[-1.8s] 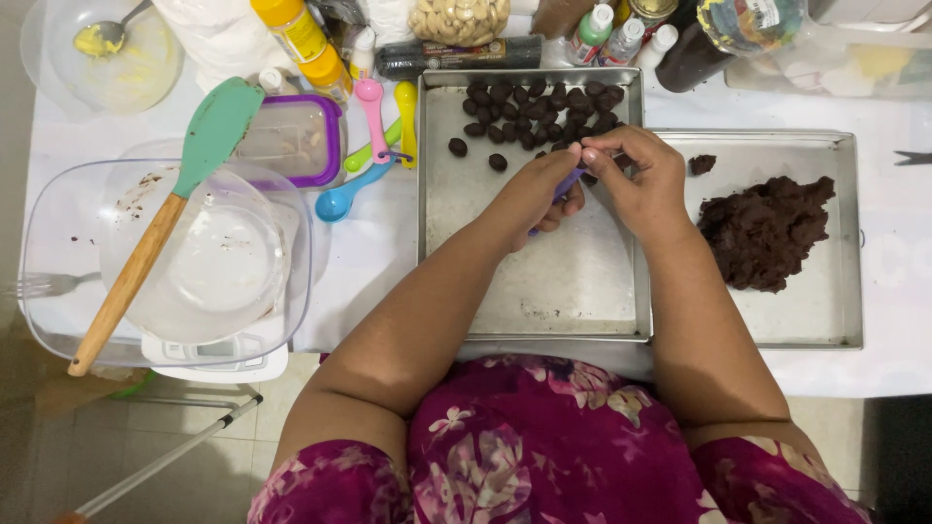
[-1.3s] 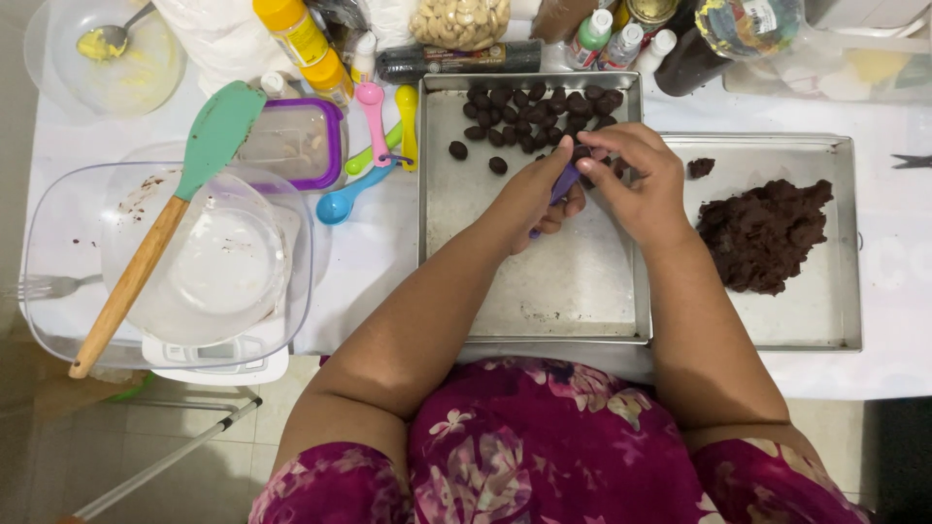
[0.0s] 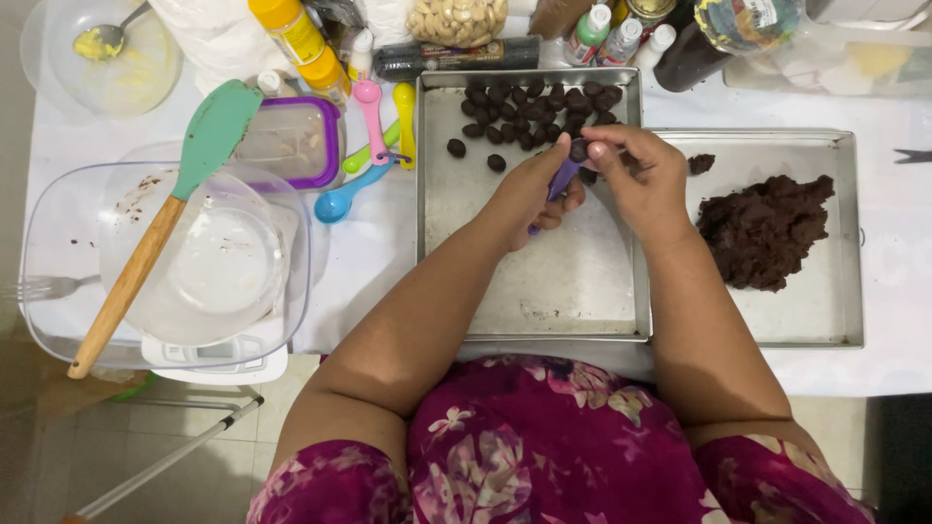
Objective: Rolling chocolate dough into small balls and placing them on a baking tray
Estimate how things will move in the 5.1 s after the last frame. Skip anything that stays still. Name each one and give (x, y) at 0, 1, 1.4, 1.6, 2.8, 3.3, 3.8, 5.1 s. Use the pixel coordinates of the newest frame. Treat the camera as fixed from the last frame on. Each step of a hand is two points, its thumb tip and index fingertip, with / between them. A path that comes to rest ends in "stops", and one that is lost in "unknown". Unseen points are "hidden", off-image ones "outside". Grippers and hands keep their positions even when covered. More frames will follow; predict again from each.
left hand: (568, 131)/(583, 167) (578, 136)/(587, 160) (582, 142)/(592, 157) (583, 144)/(595, 156) (584, 155)/(596, 162) (588, 147)/(600, 155) (571, 128)/(589, 166) (575, 136)/(588, 161)

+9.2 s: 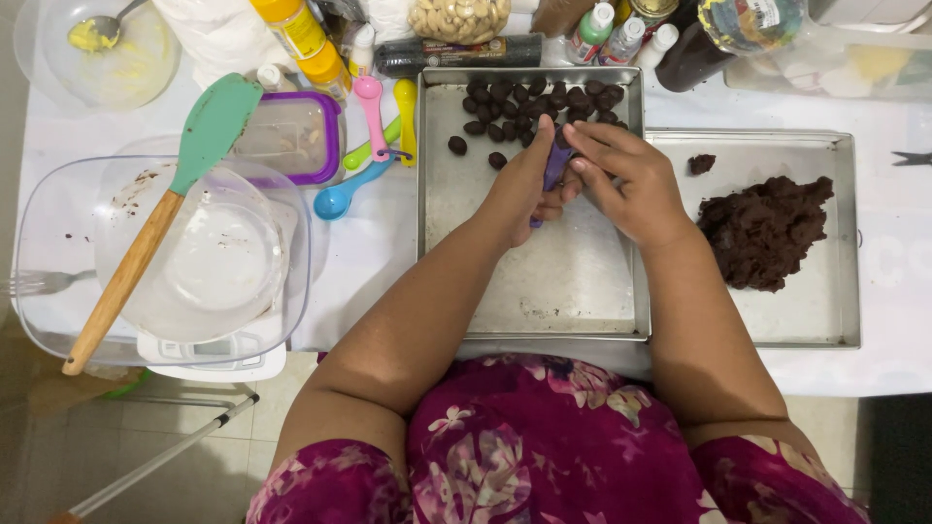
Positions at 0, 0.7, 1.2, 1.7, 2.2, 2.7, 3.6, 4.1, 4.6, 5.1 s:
small chocolate dough ball: (562, 138) (563, 139) (578, 150) (579, 151) (581, 151) (582, 152) hidden hidden (586, 154) (585, 153)
left hand: (544, 117)/(588, 158) (542, 117)/(583, 155) (558, 116)/(593, 171) (567, 126)/(593, 171) (567, 127)/(590, 172) (566, 125)/(590, 174) (569, 136)/(594, 164) stops

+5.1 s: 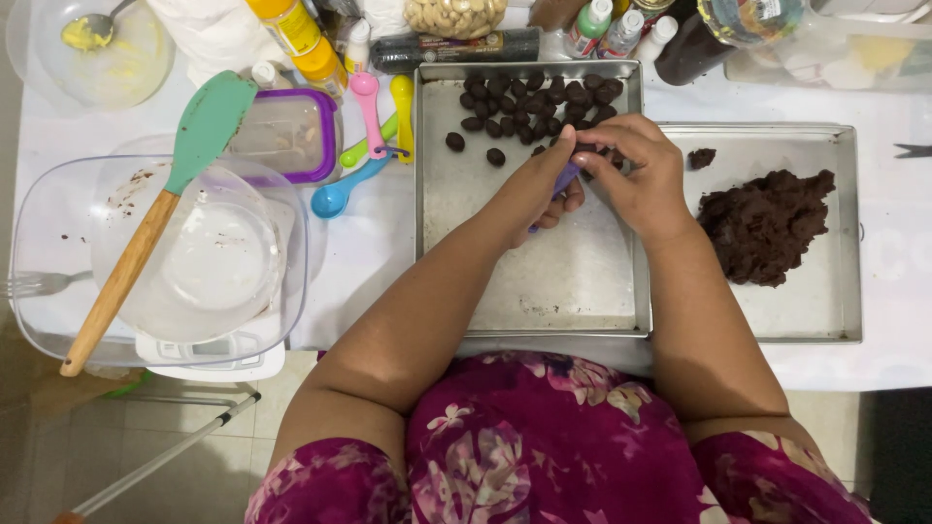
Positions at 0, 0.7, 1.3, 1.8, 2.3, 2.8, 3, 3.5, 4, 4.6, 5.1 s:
purple measuring spoon: (564, 179) (561, 165) (538, 150) (544, 154) (562, 172) (561, 175) (560, 174) (562, 178) (562, 183) (561, 168) (564, 173)
small rough piece of chocolate dough: (700, 157) (700, 157) (700, 157) (702, 153) (592, 147) hidden hidden hidden hidden hidden (585, 144)
left hand: (572, 125)/(590, 166) (556, 120)/(593, 156) (530, 109)/(567, 128) (538, 114)/(575, 136) (564, 125)/(589, 165) (569, 131)/(588, 153) (567, 129)/(586, 148) (578, 131)/(594, 155) (582, 135)/(595, 153) (571, 126)/(589, 159) (569, 124)/(599, 165)
right hand: (578, 152)/(581, 131) (626, 118)/(627, 93) (768, 94)/(759, 70) (696, 165)/(693, 152) (594, 155)/(585, 135) (580, 146)/(573, 140) (577, 144)/(572, 135) (581, 144)/(586, 133) (586, 145)/(585, 138) (700, 122)/(710, 140) (604, 140)/(604, 115)

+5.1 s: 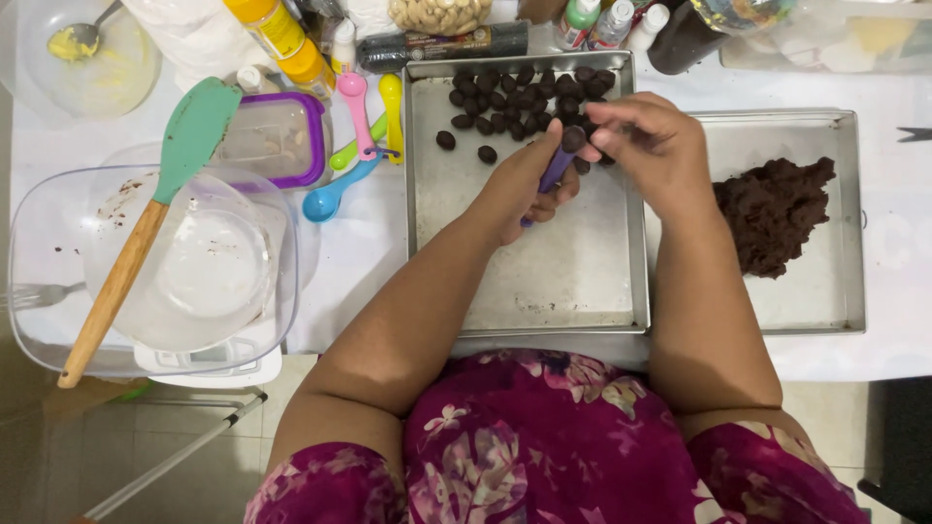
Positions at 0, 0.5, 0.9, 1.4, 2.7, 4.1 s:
left hand: (558, 119)/(590, 159) (562, 123)/(587, 150) (561, 121)/(583, 155) (561, 121)/(582, 148) (559, 122)/(587, 130) (559, 113)/(594, 159)
right hand: (594, 134)/(594, 108) (591, 123)/(578, 122) (564, 141)/(566, 130) (574, 133)/(579, 127) (569, 132)/(572, 124) (560, 151)/(567, 123)

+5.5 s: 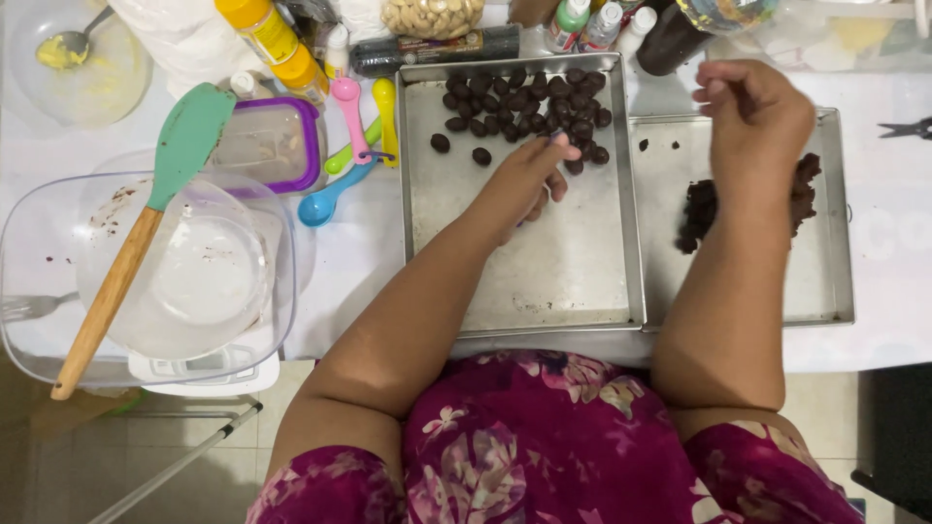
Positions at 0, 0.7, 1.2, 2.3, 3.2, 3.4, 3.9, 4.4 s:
purple measuring spoon: (542, 167) (543, 162) (543, 162) (491, 138) stops
handful-sized chunk of chocolate dough: hidden hidden (795, 174) (844, 151) (824, 176) (815, 181) (810, 202) (856, 172)
left hand: (564, 136)/(579, 156) (560, 129)/(574, 145) (560, 126)/(576, 145) (480, 101)/(504, 98) (492, 102)/(514, 99) (492, 101)/(514, 100) (491, 101)/(514, 99) (499, 104)/(515, 98)
right hand: (720, 85)/(701, 73) (665, 161)/(653, 161) (765, 199)/(788, 153) (844, 175)/(871, 145) (792, 161)/(817, 168) (774, 176)/(793, 151) (861, 129)/(822, 189) (892, 141)/(851, 131)

